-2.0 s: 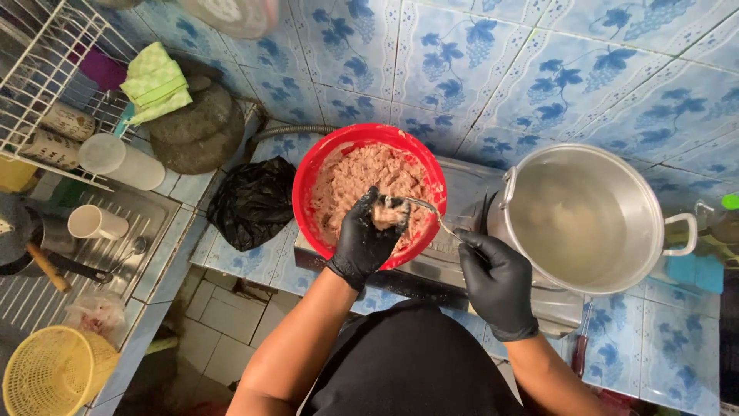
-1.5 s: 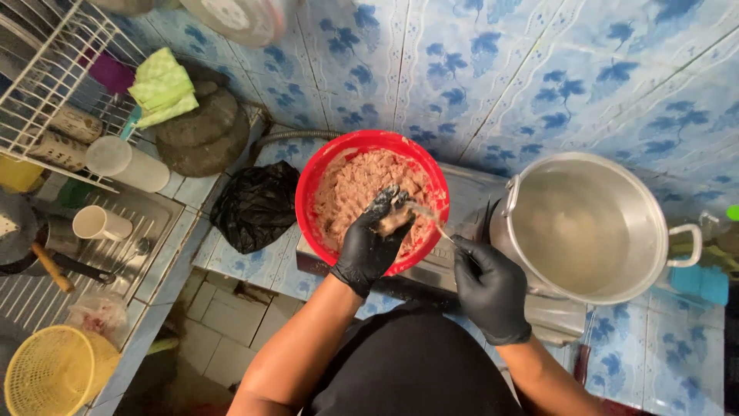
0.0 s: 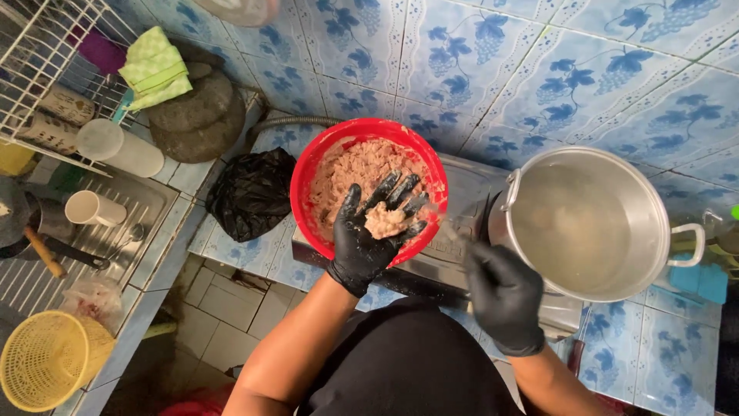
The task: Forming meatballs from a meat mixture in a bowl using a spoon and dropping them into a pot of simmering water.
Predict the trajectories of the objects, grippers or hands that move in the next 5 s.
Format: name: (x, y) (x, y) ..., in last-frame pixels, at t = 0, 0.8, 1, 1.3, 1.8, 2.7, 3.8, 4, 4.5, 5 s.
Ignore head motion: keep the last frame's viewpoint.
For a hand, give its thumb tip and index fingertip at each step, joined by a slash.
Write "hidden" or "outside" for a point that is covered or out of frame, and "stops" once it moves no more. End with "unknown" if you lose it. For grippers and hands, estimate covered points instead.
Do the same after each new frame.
metal spoon: (446, 225) (434, 229) (413, 228) (421, 238) (432, 234) (437, 231) (425, 228) (422, 224) (412, 241) (433, 221)
raw meatball: (385, 221) (387, 222) (390, 220) (393, 238) (390, 232) (391, 228) (386, 228) (389, 227) (394, 236) (389, 228)
left hand: (357, 184)/(400, 170) (373, 184)/(403, 185) (371, 180)/(410, 188) (418, 209)/(425, 218) (362, 186)/(419, 206) (365, 198)/(412, 192) (355, 194)/(404, 189) (352, 195)/(405, 182) (366, 189)/(431, 195) (356, 186)/(413, 181)
right hand: (468, 256)/(463, 241) (466, 246)/(457, 237) (437, 255)/(430, 243) (450, 253)/(438, 246) (454, 258)/(452, 247) (452, 254)/(444, 235) (453, 264)/(444, 239) (448, 259)/(436, 233) (441, 269)/(428, 246) (465, 261)/(452, 238)

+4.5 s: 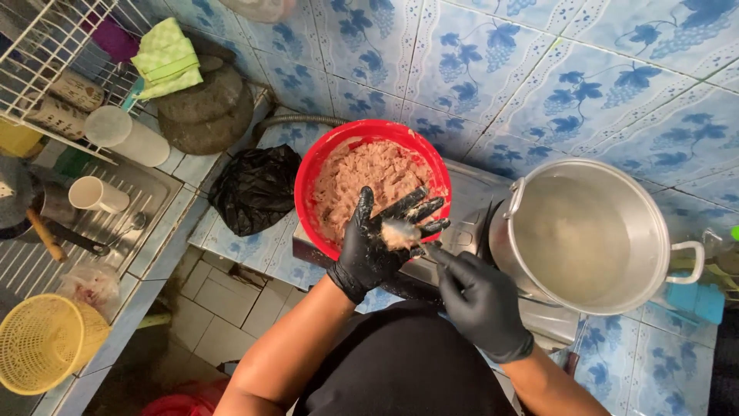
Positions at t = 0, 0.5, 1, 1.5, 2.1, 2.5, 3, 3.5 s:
metal spoon: (415, 240) (437, 221) (439, 221) (426, 249) (429, 235) (418, 245) (417, 242) (418, 252)
left hand: (371, 187)/(435, 196) (361, 184)/(418, 181) (361, 183)/(416, 175) (362, 191)/(405, 178) (383, 198)/(416, 206) (384, 193)/(417, 196) (376, 194)/(419, 198) (372, 192)/(409, 191)
right hand: (442, 270)/(430, 246) (466, 263)/(455, 239) (463, 263)/(454, 238) (448, 271)/(432, 254) (457, 266)/(450, 250) (449, 272)/(437, 256) (447, 274)/(437, 257) (448, 280)/(437, 265)

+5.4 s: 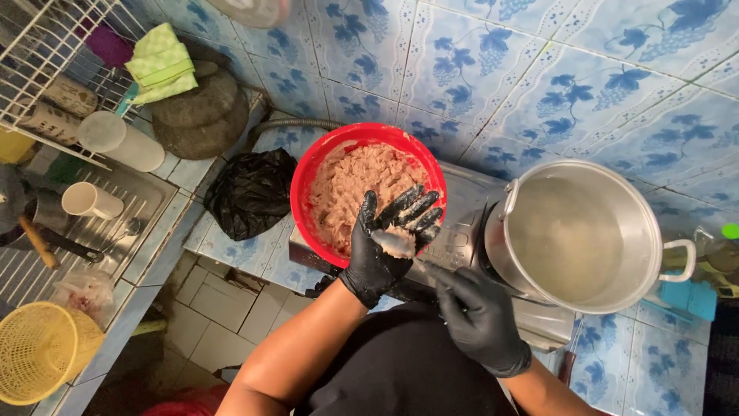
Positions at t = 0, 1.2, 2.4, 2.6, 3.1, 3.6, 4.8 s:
metal spoon: (409, 254) (433, 242) (438, 236) (435, 236) (411, 249) (433, 229) (387, 217)
raw meatball: (398, 242) (406, 240) (377, 236) (376, 237) (384, 236) (383, 236) (321, 218)
left hand: (373, 192)/(422, 182) (403, 204)/(432, 225) (377, 212)/(383, 211) (379, 220)/(382, 206) (347, 198)/(409, 184) (341, 193)/(402, 177) (305, 196)/(324, 195)
right hand: (439, 283)/(428, 262) (461, 269)/(449, 254) (474, 273)/(466, 256) (469, 272)/(461, 257) (441, 280)/(431, 261) (457, 267)/(448, 246) (397, 225)/(392, 225)

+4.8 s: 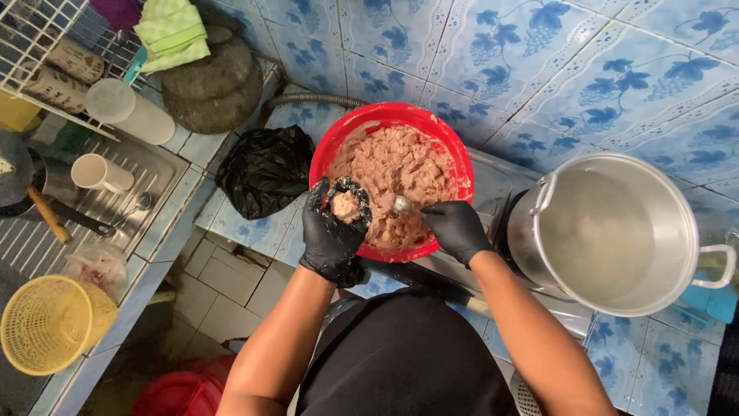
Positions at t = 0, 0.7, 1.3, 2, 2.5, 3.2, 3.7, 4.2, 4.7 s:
metal spoon: (412, 208) (411, 203) (393, 206) (419, 196) (439, 204) (438, 226) (434, 239) (431, 243) (436, 239)
raw meatball: (344, 206) (355, 201) (336, 199) (379, 204) (389, 204) (396, 203) (406, 204) (400, 207) (407, 208)
left hand: (328, 183)/(348, 182) (344, 174)/(359, 177) (323, 175)/(338, 174) (390, 186)/(394, 179) (394, 189)/(396, 183) (390, 183)/(405, 174) (392, 176)/(417, 171) (379, 178)/(421, 173) (396, 186)/(430, 177)
right hand: (424, 217)/(417, 216) (419, 215)/(420, 222) (407, 217)/(400, 209) (449, 216)/(439, 204) (470, 234)/(462, 220) (467, 261)/(460, 246) (460, 270)/(454, 255) (457, 278)/(450, 265) (465, 266)/(458, 256)

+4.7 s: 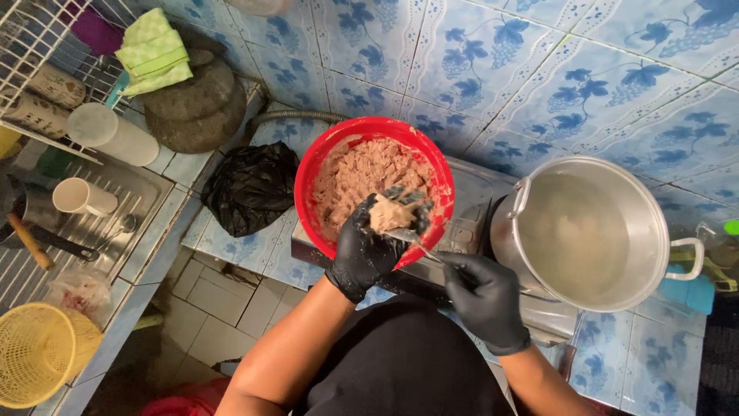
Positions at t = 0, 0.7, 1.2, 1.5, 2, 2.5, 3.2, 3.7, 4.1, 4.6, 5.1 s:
metal spoon: (418, 244) (418, 250) (431, 244) (442, 228) (433, 223) (441, 223) (448, 241) (433, 239) (467, 229) (429, 245) (442, 234)
raw meatball: (389, 215) (390, 219) (397, 224) (378, 224) (387, 232) (386, 225) (403, 223) (405, 227) (411, 228) (403, 233) (397, 232)
left hand: (377, 195)/(410, 184) (379, 194)/(409, 187) (387, 197)/(412, 198) (368, 194)/(383, 192) (355, 187)/(412, 181) (379, 193)/(395, 194) (395, 201)/(422, 198) (372, 185)/(434, 178) (409, 199)/(429, 205) (371, 190)/(427, 182) (364, 188)/(417, 180)
right hand: (447, 269)/(440, 259) (450, 280)/(444, 269) (465, 271)/(461, 262) (472, 267)/(466, 251) (454, 260)/(448, 244) (469, 268)/(464, 251) (491, 274)/(485, 264) (452, 272)/(445, 252) (498, 269)/(492, 252) (459, 277)/(453, 263) (468, 275)/(462, 262)

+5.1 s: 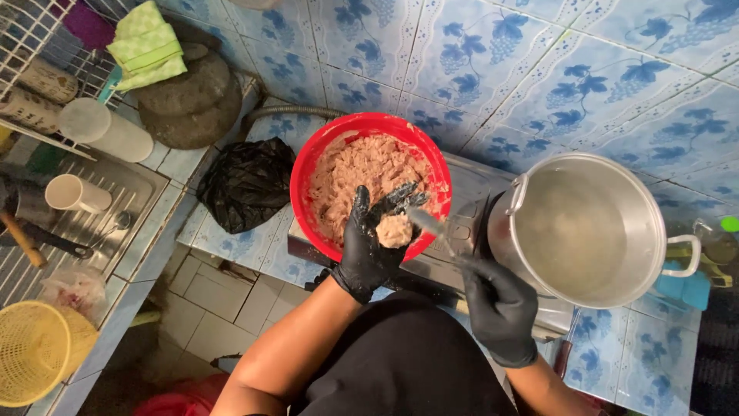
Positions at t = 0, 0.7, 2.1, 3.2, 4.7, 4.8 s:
metal spoon: (440, 233) (450, 224) (468, 230) (459, 234) (484, 267) (482, 273)
raw meatball: (394, 231) (397, 234) (413, 228) (409, 235) (457, 261) (457, 266)
left hand: (361, 187)/(415, 179) (377, 187)/(428, 184) (406, 202)/(418, 204) (402, 197)/(431, 195) (433, 213)/(491, 216) (432, 215)/(491, 217)
right hand: (466, 274)/(460, 262) (478, 266)/(472, 250) (492, 270)/(490, 255) (486, 278)/(480, 258) (510, 312)/(502, 286) (505, 318)/(498, 292)

